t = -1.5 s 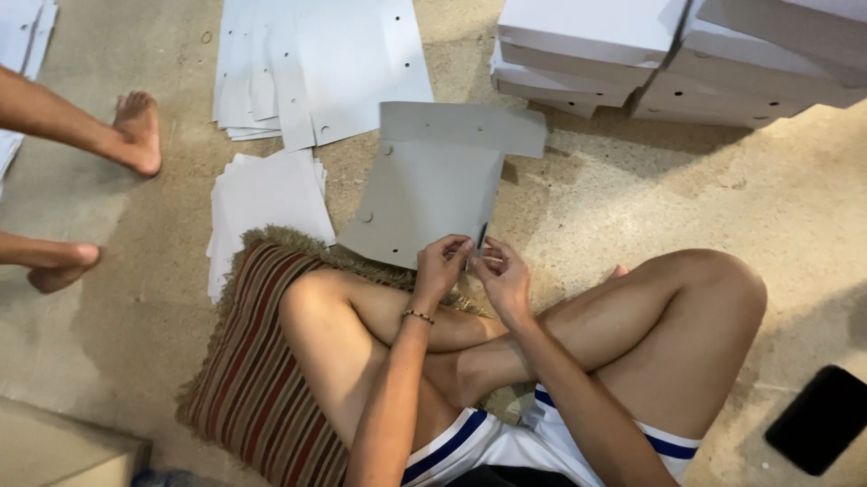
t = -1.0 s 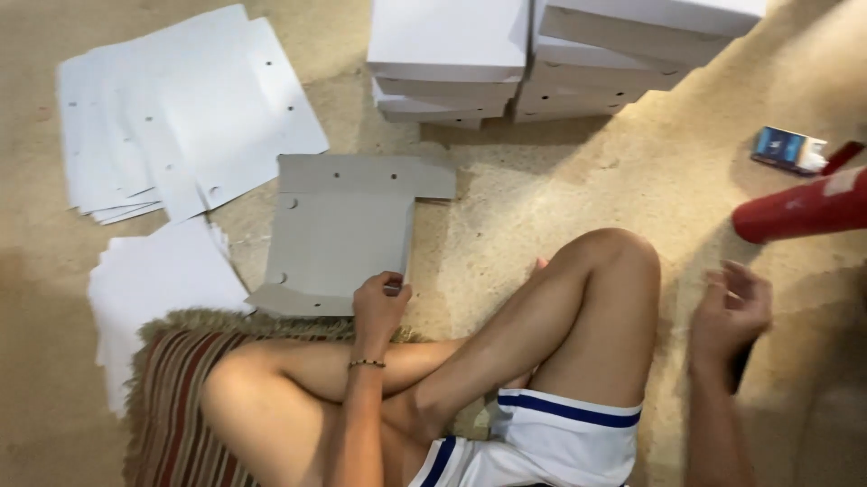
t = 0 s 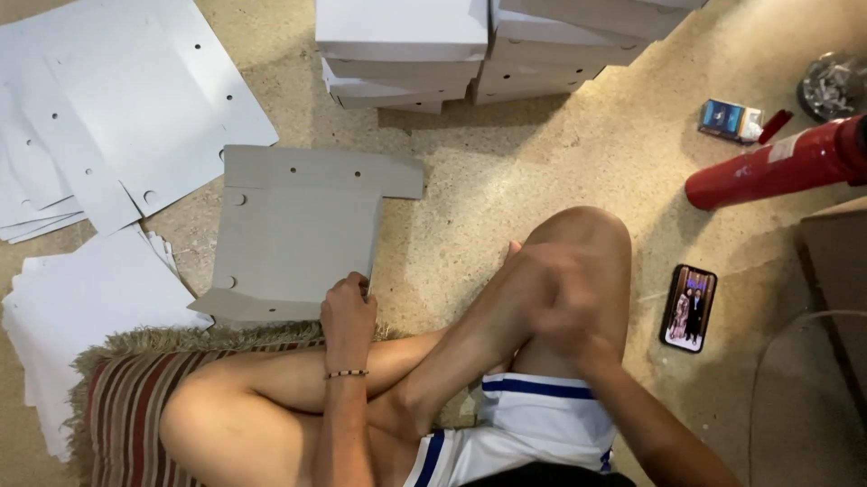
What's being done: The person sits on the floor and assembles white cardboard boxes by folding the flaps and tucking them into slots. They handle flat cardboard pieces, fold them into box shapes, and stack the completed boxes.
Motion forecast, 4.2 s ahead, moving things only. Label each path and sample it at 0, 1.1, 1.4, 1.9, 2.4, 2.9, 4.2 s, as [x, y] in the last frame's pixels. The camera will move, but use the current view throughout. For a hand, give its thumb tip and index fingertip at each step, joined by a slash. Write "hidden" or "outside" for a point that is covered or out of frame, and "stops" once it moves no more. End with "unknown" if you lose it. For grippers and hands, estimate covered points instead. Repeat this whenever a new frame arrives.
grey-lined cardboard box base: [301, 233] [315, 224] [324, 228] [302, 232] [293, 239] [294, 240] [327, 229]
left hand: [370, 295]/[363, 285] [382, 279]/[393, 264] [401, 295]/[409, 280] [382, 253]/[380, 250] [369, 253]/[381, 233] [372, 257]/[384, 239] [304, 331]/[303, 290]
right hand: [503, 274]/[519, 243] [425, 244]/[434, 220] [425, 211]/[427, 208] [386, 240]/[406, 207] [396, 248]/[398, 250] [397, 250]/[395, 251] [406, 227]/[430, 204]

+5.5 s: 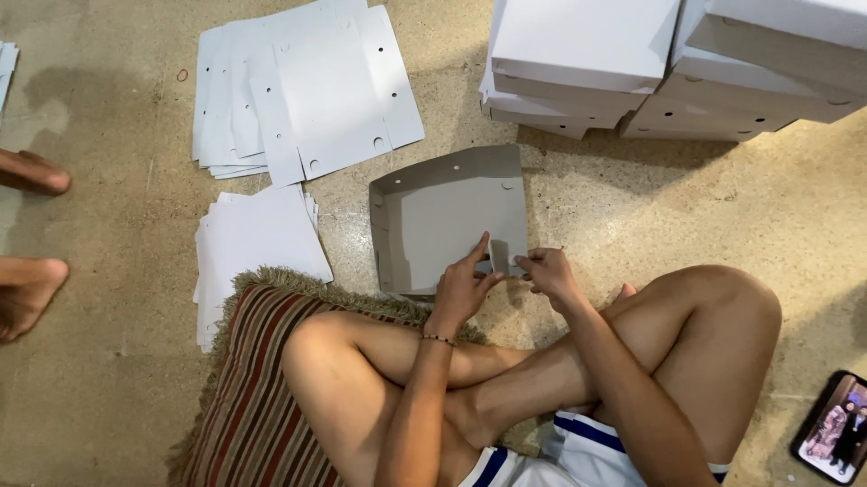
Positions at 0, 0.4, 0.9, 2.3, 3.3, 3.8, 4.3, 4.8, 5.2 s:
grey-lined cardboard box base: [450, 225] [441, 220] [439, 216] [439, 215] [437, 214] [432, 220] [458, 244] [445, 261] [440, 265]
left hand: [501, 272]/[486, 231] [503, 276]/[491, 231] [492, 267]/[485, 236] [495, 267]/[492, 256] [495, 267]/[494, 258] [496, 273]/[492, 262] [511, 287]/[499, 268] [499, 192]/[495, 165] [485, 251]/[486, 223]
right hand: [519, 259]/[527, 256] [499, 259]/[502, 264] [497, 262]/[502, 266] [493, 264]/[495, 262] [494, 265]/[498, 267] [501, 269]/[493, 272] [525, 245]/[530, 231] [513, 253]/[514, 228] [514, 239]/[512, 234]

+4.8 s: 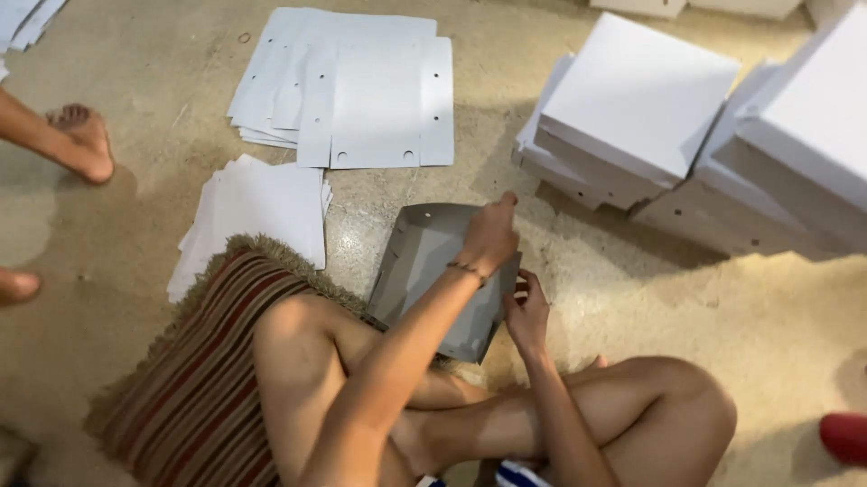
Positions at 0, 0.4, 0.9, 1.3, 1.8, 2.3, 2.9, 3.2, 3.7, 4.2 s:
grey-lined cardboard box base: [442, 281] [434, 284] [434, 288] [438, 288] [434, 256] [459, 254] [446, 259] stops
left hand: [512, 233]/[515, 207] [483, 283]/[492, 258] [495, 292]/[509, 259] [502, 295]/[511, 272] [498, 301]/[513, 278] [486, 314]/[501, 308] [332, 252]/[304, 237] [339, 264]/[297, 223] [310, 245]/[302, 219] [309, 244]/[312, 245]
right hand: [508, 293]/[514, 270] [512, 280]/[511, 276] [512, 283]/[512, 280] [510, 282]/[512, 284] [518, 292]/[509, 282] [514, 298]/[532, 288] [507, 297]/[524, 282] stops

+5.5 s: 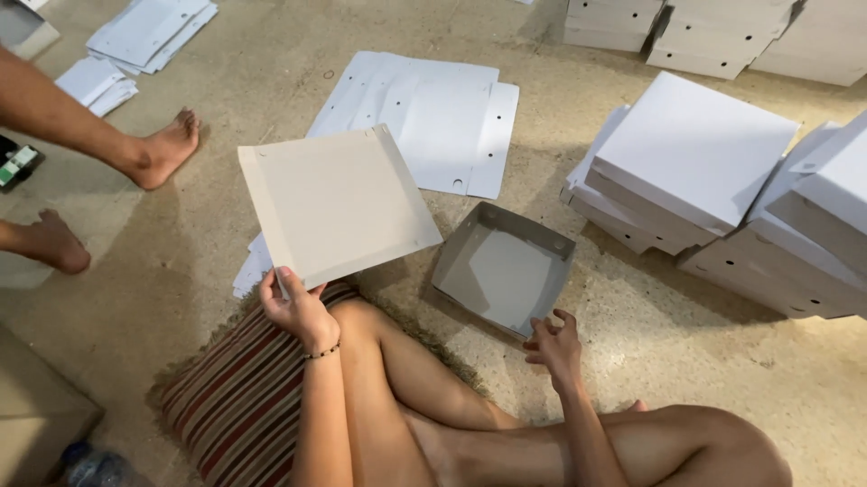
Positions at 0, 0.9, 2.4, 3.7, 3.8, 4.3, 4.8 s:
grey-lined cardboard box base: [503, 271] [538, 205] stops
white cardboard box lid: [339, 204] [551, 303] [562, 356] [536, 305] [534, 305] [533, 303] [527, 290]
left hand: [283, 269]/[278, 271] [520, 435]/[511, 425] [574, 281]/[588, 298] [560, 317]/[553, 311] [560, 318]/[555, 311] [558, 318]/[553, 311] [557, 318]/[559, 303]
right hand: [535, 319]/[557, 313] [617, 306]/[609, 297] [607, 308]/[603, 302] [571, 313]/[569, 309] [568, 313]/[569, 308] [568, 311]/[566, 307] [575, 310]/[570, 298]

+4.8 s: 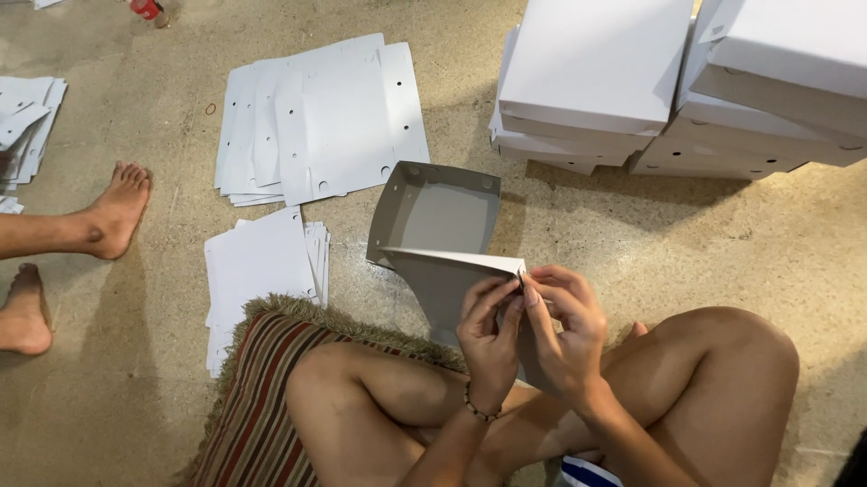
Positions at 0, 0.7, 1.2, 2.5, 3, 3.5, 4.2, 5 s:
white cardboard box lid: [467, 298] [452, 235] [569, 190] [497, 232] [481, 233] [523, 175] [464, 205] [440, 211]
left hand: [519, 301]/[516, 283] [534, 312]/[544, 316] [496, 297]/[510, 298] [517, 293]/[510, 277] [527, 300]/[520, 289] [509, 296]/[500, 294] [499, 287]/[495, 276] [493, 277]/[492, 272]
right hand: [530, 291]/[522, 278] [559, 274]/[564, 246] [648, 255]/[698, 238] [543, 282]/[536, 288] [539, 293]/[535, 296] [531, 298]/[533, 294] [510, 282]/[507, 280] [500, 301]/[491, 277]

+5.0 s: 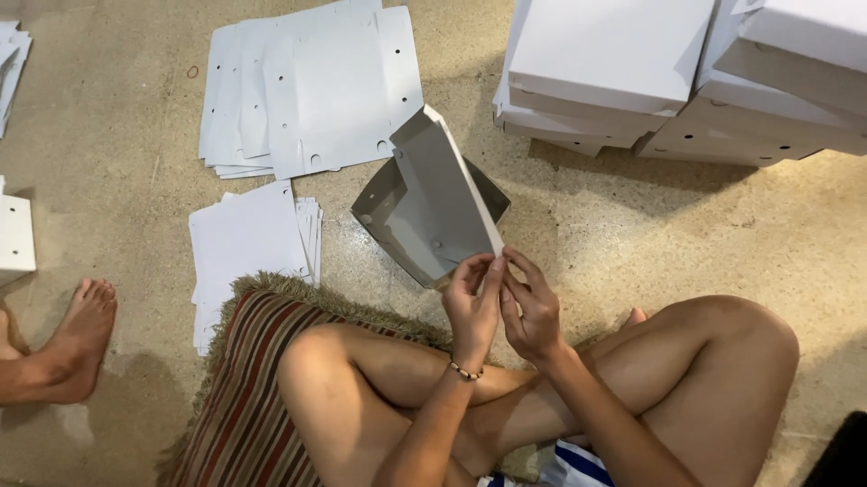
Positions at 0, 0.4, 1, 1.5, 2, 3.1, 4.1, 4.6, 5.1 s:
white cardboard box lid: [447, 189] [463, 199] [524, 228] [483, 236] [497, 227] [465, 232] [469, 226] [498, 214] [494, 199]
left hand: [501, 260]/[498, 255] [512, 275]/[509, 275] [553, 315]/[549, 316] [561, 308]/[554, 301] [516, 284]/[512, 281] [526, 284]/[525, 282] [535, 289]/[535, 283] [546, 293]/[535, 284] [528, 310]/[544, 317]
right hand: [508, 286]/[498, 260] [527, 269]/[517, 272] [609, 243]/[597, 237] [561, 302]/[552, 255] [537, 302]/[549, 295] [548, 289]/[545, 277] [552, 293]/[550, 278] [547, 326]/[541, 285] [595, 289]/[565, 242]

